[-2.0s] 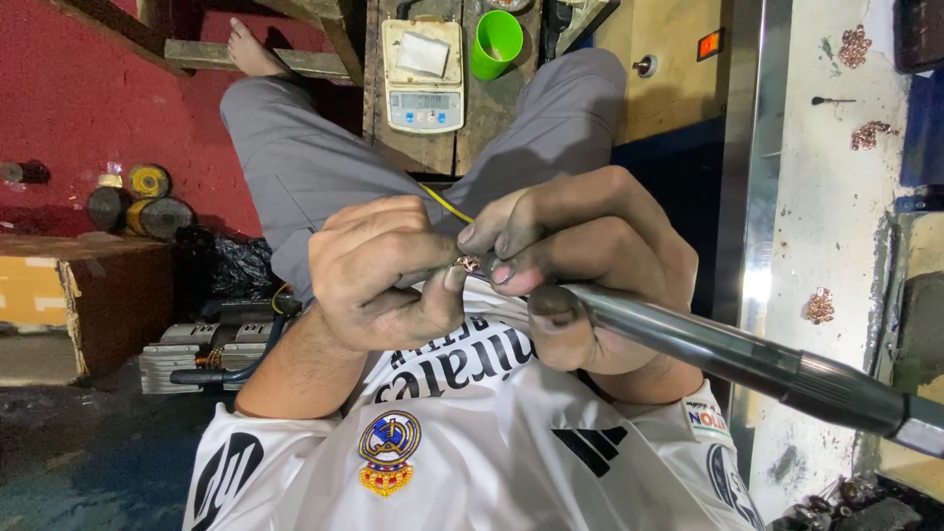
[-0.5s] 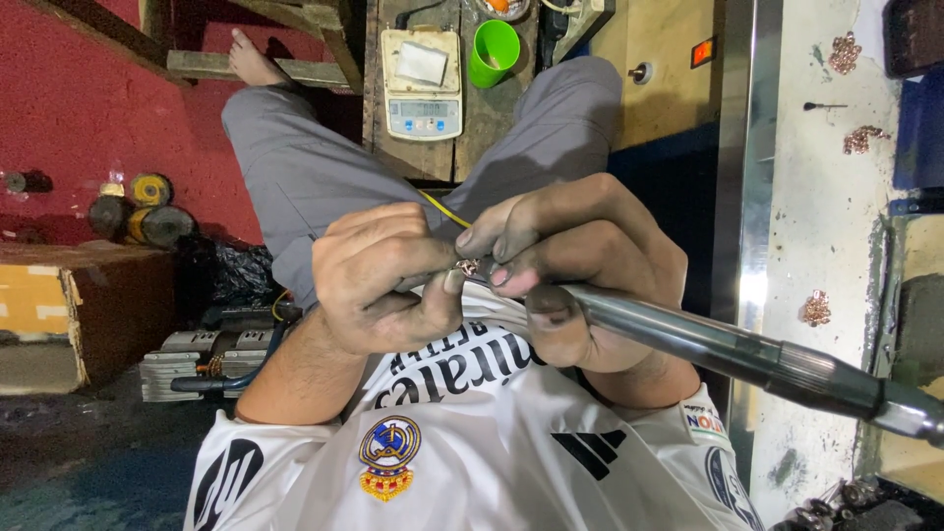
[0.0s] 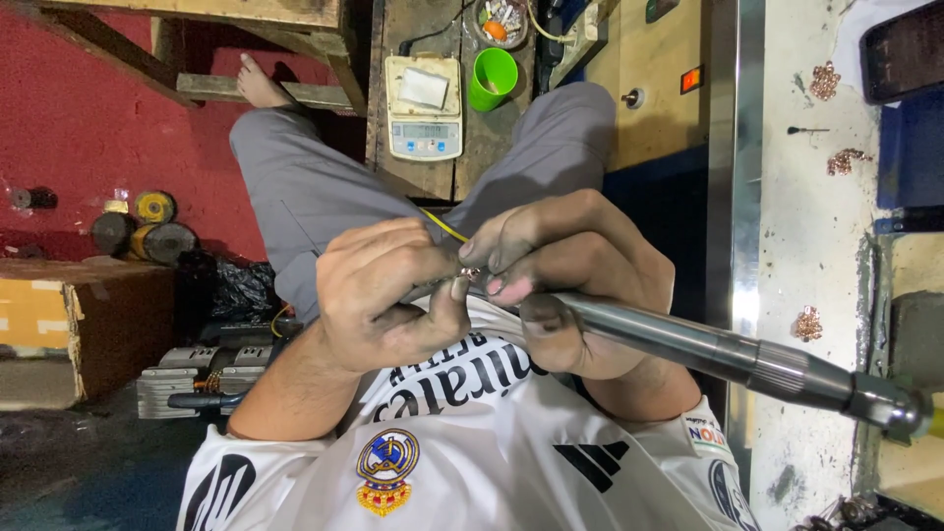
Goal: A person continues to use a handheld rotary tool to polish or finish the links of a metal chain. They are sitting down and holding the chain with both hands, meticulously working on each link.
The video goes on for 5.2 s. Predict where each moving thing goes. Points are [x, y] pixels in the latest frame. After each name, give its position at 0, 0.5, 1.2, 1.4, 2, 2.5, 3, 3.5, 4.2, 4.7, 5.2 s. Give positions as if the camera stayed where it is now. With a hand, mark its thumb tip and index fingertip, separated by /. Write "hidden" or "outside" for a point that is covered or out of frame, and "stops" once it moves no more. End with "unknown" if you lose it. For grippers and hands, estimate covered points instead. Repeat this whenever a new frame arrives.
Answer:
steel rotary tool with yellow hose: [705, 348] [694, 343] [690, 344] [683, 345] [689, 345] [684, 345] [684, 346] [680, 343] [631, 323] [572, 302] [616, 288]
left hand: [457, 271]/[454, 274] [457, 269]/[453, 275] [456, 269]/[453, 275] [456, 273]/[453, 275] [458, 271]/[454, 277] [455, 274]/[452, 276] [453, 274]/[453, 277] [455, 276]/[452, 278] [452, 277]/[451, 283] [444, 279]/[445, 278] [437, 280]/[439, 280]
right hand: [538, 306]/[502, 284] [541, 315]/[502, 282] [530, 311]/[499, 286] [523, 326]/[495, 285] [538, 325]/[501, 282] [532, 320]/[496, 283] [528, 324]/[497, 283] [526, 308]/[496, 287] [553, 313]/[539, 258] [476, 290]/[533, 298] [507, 284]/[580, 250]

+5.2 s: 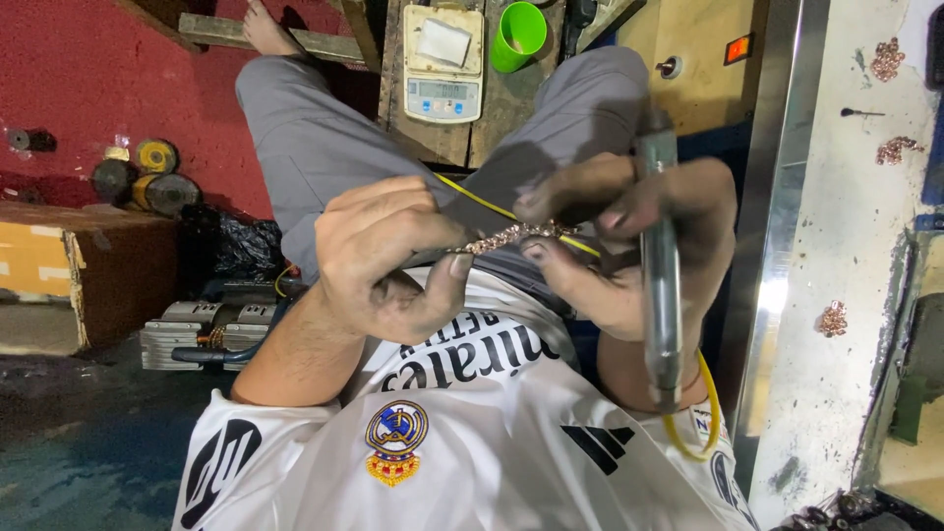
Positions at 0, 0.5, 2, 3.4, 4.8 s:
copper-colored metal chain: [504, 237] [496, 231] [515, 211] [478, 251] [496, 258]
steel rotary tool with yellow hose: [661, 265] [664, 251] [669, 226] [791, 357] [744, 332]
left hand: [463, 246]/[462, 245] [477, 245]/[473, 221] [496, 244]/[497, 233] [476, 250]/[469, 236] [488, 251]/[479, 251]
right hand: [536, 255]/[626, 221] [537, 234]/[626, 204] [552, 199]/[626, 147] [656, 368]/[611, 284] [578, 291]/[550, 263]

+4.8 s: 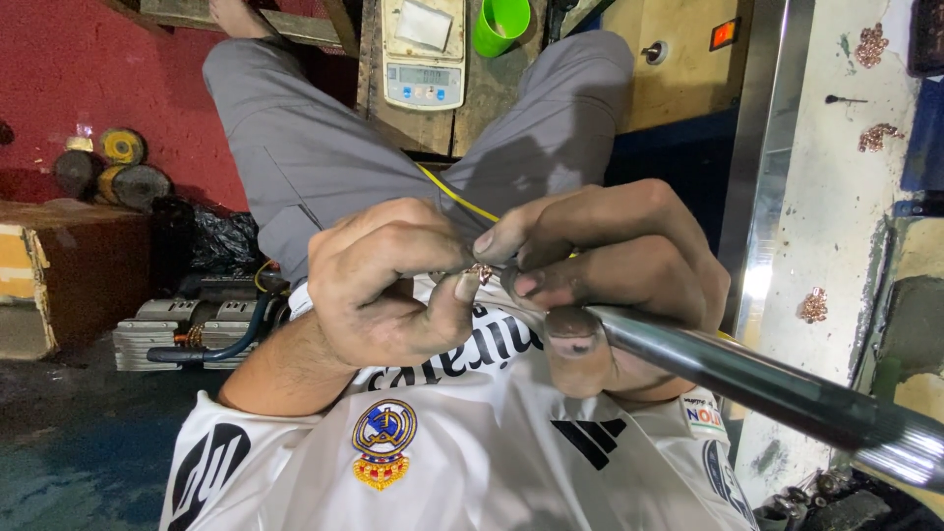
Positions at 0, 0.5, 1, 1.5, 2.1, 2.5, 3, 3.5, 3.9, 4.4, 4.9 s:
right hand: [573, 331]/[540, 288] [579, 320]/[539, 288] [597, 308]/[545, 295] [584, 308]/[551, 300] [594, 299]/[552, 297] [598, 329]/[548, 293] [591, 322]/[543, 294] [571, 327]/[531, 294] [570, 327]/[534, 295] [572, 334]/[532, 293] [577, 329]/[537, 290]

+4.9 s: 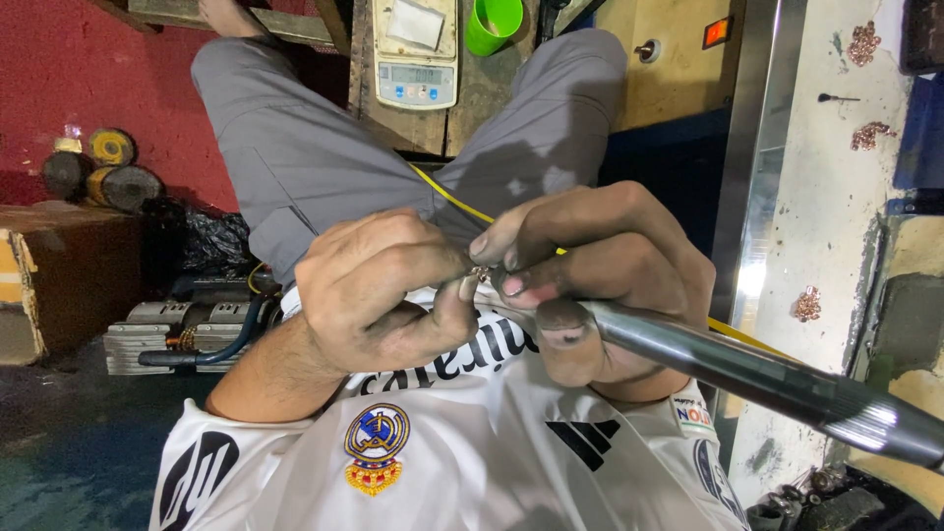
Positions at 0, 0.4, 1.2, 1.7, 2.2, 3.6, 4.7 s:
copper-colored metal chain: [479, 273] [479, 273] [480, 275] [476, 272] [456, 252] [464, 238] [451, 245]
steel rotary tool with yellow hose: [730, 366] [728, 365] [729, 366] [720, 358] [592, 293] [652, 245] [702, 332]
left hand: [468, 271]/[463, 267] [465, 272]/[464, 269] [468, 271]/[464, 268] [466, 267]/[462, 269] [456, 252]/[448, 244] [463, 239]/[461, 230] [463, 241]/[446, 235]
right hand: [568, 325]/[529, 287] [564, 330]/[525, 291] [565, 325]/[526, 291] [595, 348]/[562, 263] [550, 289]/[487, 239] [522, 235]/[610, 186] [715, 348]/[696, 271]

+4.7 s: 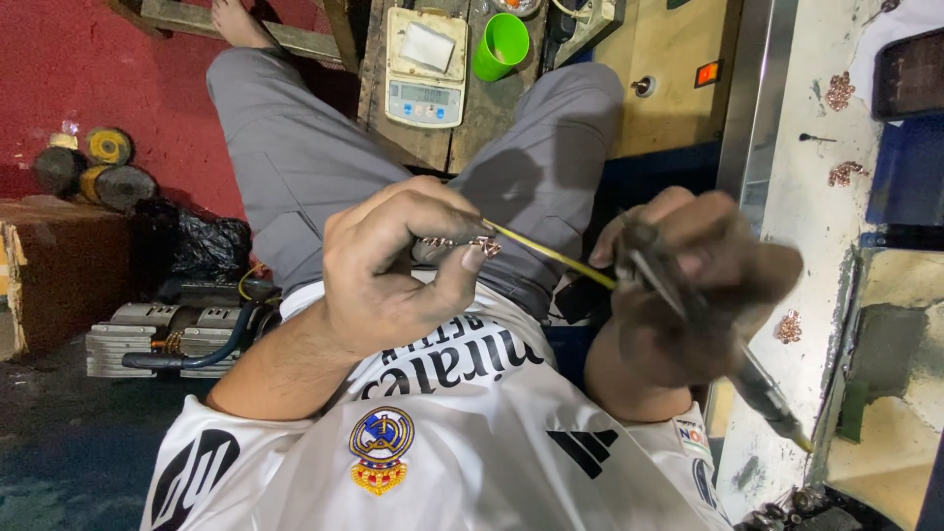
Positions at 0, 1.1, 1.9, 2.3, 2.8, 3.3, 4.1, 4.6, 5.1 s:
copper-colored metal chain: [472, 243] [484, 250] [487, 251] [489, 251] [487, 254] [487, 256] [486, 257] [485, 256] [477, 259]
steel rotary tool with yellow hose: [705, 327] [709, 345] [717, 345] [726, 343] [721, 343] [725, 332] stops
left hand: [484, 240]/[467, 234] [489, 245]/[466, 249] [490, 246]/[470, 250] [486, 247]/[471, 253] [488, 247]/[471, 253] [483, 248]/[465, 256] stops
right hand: [718, 340]/[699, 273] [572, 288]/[559, 263] [568, 287]/[555, 261] [572, 291]/[552, 258] [570, 296]/[551, 263] [577, 296]/[551, 261] [574, 295]/[550, 260] [580, 289]/[552, 263] [590, 290]/[553, 271]

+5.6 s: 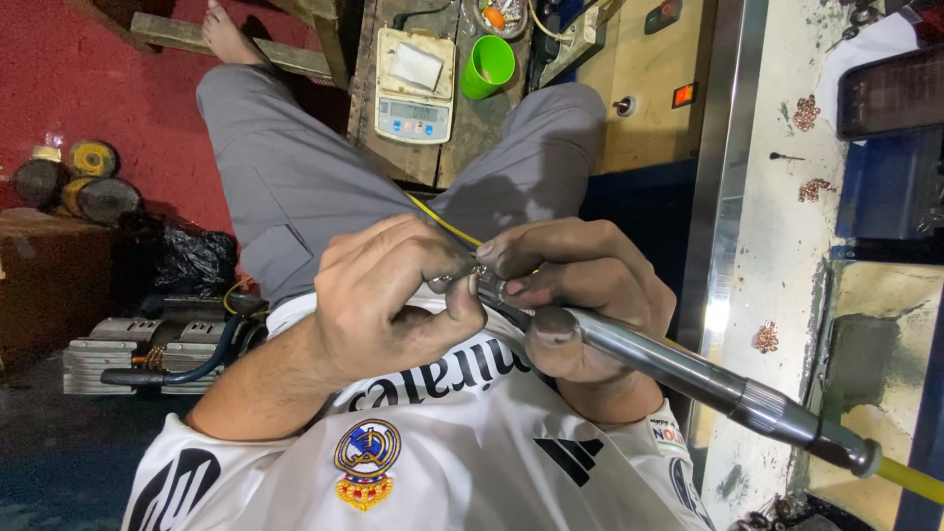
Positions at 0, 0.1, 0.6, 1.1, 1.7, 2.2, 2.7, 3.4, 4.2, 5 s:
copper-colored metal chain: [475, 271] [474, 272] [473, 271] [475, 273] [478, 271] [478, 270] [476, 270] [460, 265] [466, 258] [493, 260]
steel rotary tool with yellow hose: [676, 369] [674, 369] [666, 364] [672, 362] [668, 359] [677, 357] [668, 350] [641, 298] [593, 289] [630, 263]
left hand: [473, 272]/[453, 276] [472, 274]/[452, 278] [472, 273]/[450, 277] [473, 274]/[453, 278] [473, 272]/[456, 278] [475, 273]/[458, 278] [473, 268]/[457, 275] [464, 255]/[446, 261] [468, 257]/[462, 251] [468, 259]/[469, 247]
right hand: [549, 321]/[528, 289] [548, 320]/[527, 288] [538, 313]/[517, 287] [541, 320]/[524, 285] [542, 311]/[523, 283] [542, 319]/[525, 282] [534, 316]/[516, 279] [608, 278]/[553, 284] [485, 252]/[548, 242] [517, 253]/[583, 199]

